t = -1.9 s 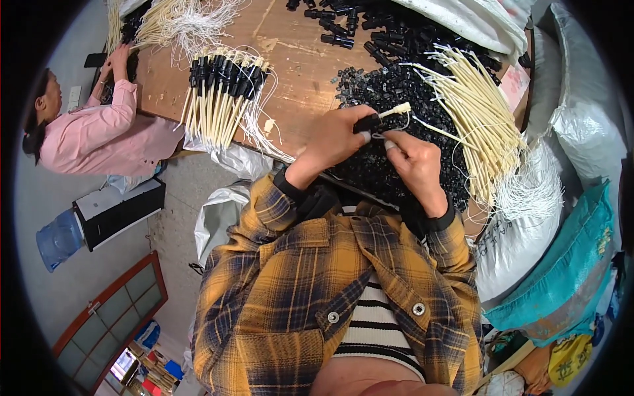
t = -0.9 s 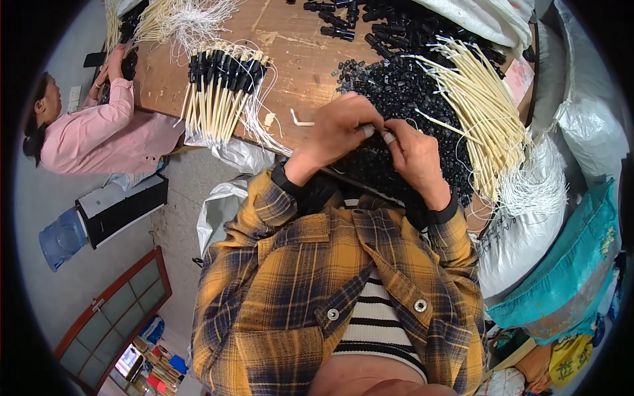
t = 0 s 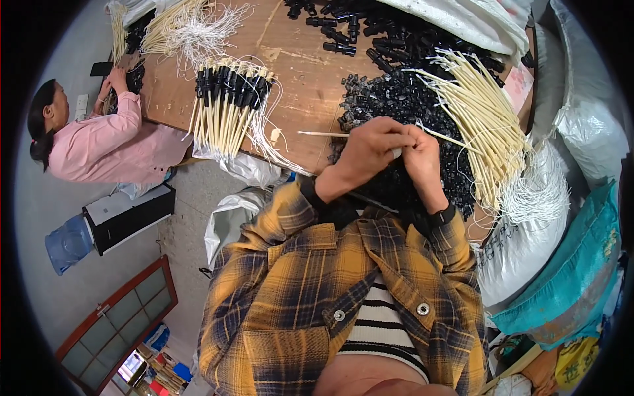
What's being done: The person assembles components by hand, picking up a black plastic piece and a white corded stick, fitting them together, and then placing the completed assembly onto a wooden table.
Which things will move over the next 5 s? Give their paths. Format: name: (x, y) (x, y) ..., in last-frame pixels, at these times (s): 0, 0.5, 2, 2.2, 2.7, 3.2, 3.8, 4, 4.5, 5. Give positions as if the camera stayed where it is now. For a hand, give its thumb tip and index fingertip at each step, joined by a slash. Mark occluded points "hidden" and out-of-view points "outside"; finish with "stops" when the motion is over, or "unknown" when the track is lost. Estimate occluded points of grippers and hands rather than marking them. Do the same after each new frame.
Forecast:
corded stick with black plastic sleeve: (359, 137) (373, 137) (325, 113) (256, 111) (264, 113) stops
white corded stick: (463, 145) (463, 145) (463, 145) (463, 145) (459, 143) (416, 130) (408, 151) (407, 152) (328, 115) (344, 132)
black plastic sleeve: (380, 61) (380, 61) (380, 61) (380, 61) (344, 53) (301, 88) (356, 120) (367, 133) (335, 106) (364, 128)
left hand: (394, 144)/(407, 136) (380, 131)/(385, 126) (327, 111)/(327, 104) (277, 95)/(264, 77) (347, 67)/(345, 54) (316, 92)/(305, 88) (350, 127)/(363, 122) (363, 128)/(381, 127) (348, 126)/(347, 115) (356, 134)/(371, 117)
right hand: (399, 137)/(393, 136) (390, 136)/(392, 131) (398, 127)/(400, 111) (368, 176)/(360, 149) (462, 142)/(460, 135) (410, 133)/(408, 118) (395, 146)/(397, 143) (408, 144)/(408, 139) (434, 163)/(439, 155) (395, 140)/(395, 135)

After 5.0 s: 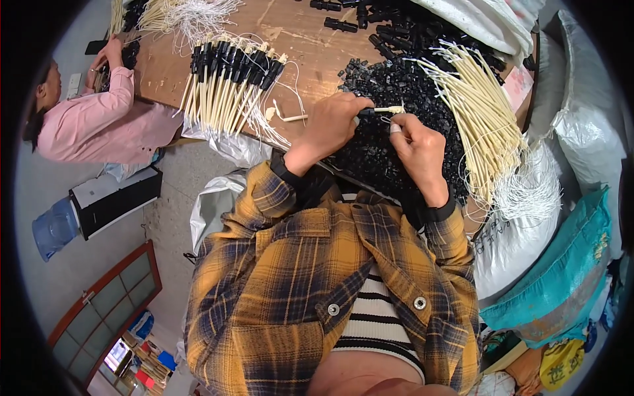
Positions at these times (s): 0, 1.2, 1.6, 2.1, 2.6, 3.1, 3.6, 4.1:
white corded stick: (342, 114) (363, 134) (372, 125) (371, 123) (374, 116) (359, 119) (352, 121) (355, 122)
black plastic sleeve: (363, 112) (385, 134) (395, 128) (394, 128) (386, 118) (375, 125) (373, 124) (375, 129)
left hand: (354, 118)/(369, 102) (354, 97)/(359, 91) (342, 81)/(349, 70) (393, 129)/(408, 126) (381, 115)/(388, 110) (369, 132)/(387, 116) (367, 129)/(385, 111) (379, 127)/(399, 122)
right hand: (393, 126)/(394, 121) (394, 133)/(391, 129) (407, 126)/(404, 125) (398, 125)/(394, 122) (393, 127)/(396, 120) (403, 141)/(390, 124) (394, 139)/(384, 124) (386, 137)/(386, 134)

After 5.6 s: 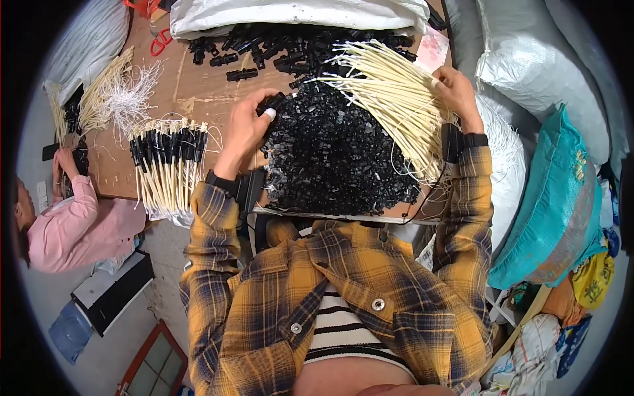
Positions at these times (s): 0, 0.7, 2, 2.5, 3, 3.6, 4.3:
white corded stick: (408, 69) (326, 148) (278, 161) (274, 163) (273, 166) (290, 165) (278, 161)
black plastic sleeve: (270, 103) (270, 139) (296, 153) (295, 154) (292, 158) (309, 158) (303, 148)
left hand: (269, 113)/(275, 95) (264, 154)/(282, 126) (288, 161)/(299, 141) (295, 156)/(302, 143) (294, 157)/(294, 151) (255, 136)/(258, 127) (309, 144)/(312, 138)
right hand: (435, 80)/(434, 75) (358, 161)/(356, 151) (309, 153)/(308, 147) (309, 156)/(308, 150) (306, 160)/(305, 154) (320, 150)/(316, 148) (314, 143)/(315, 146)

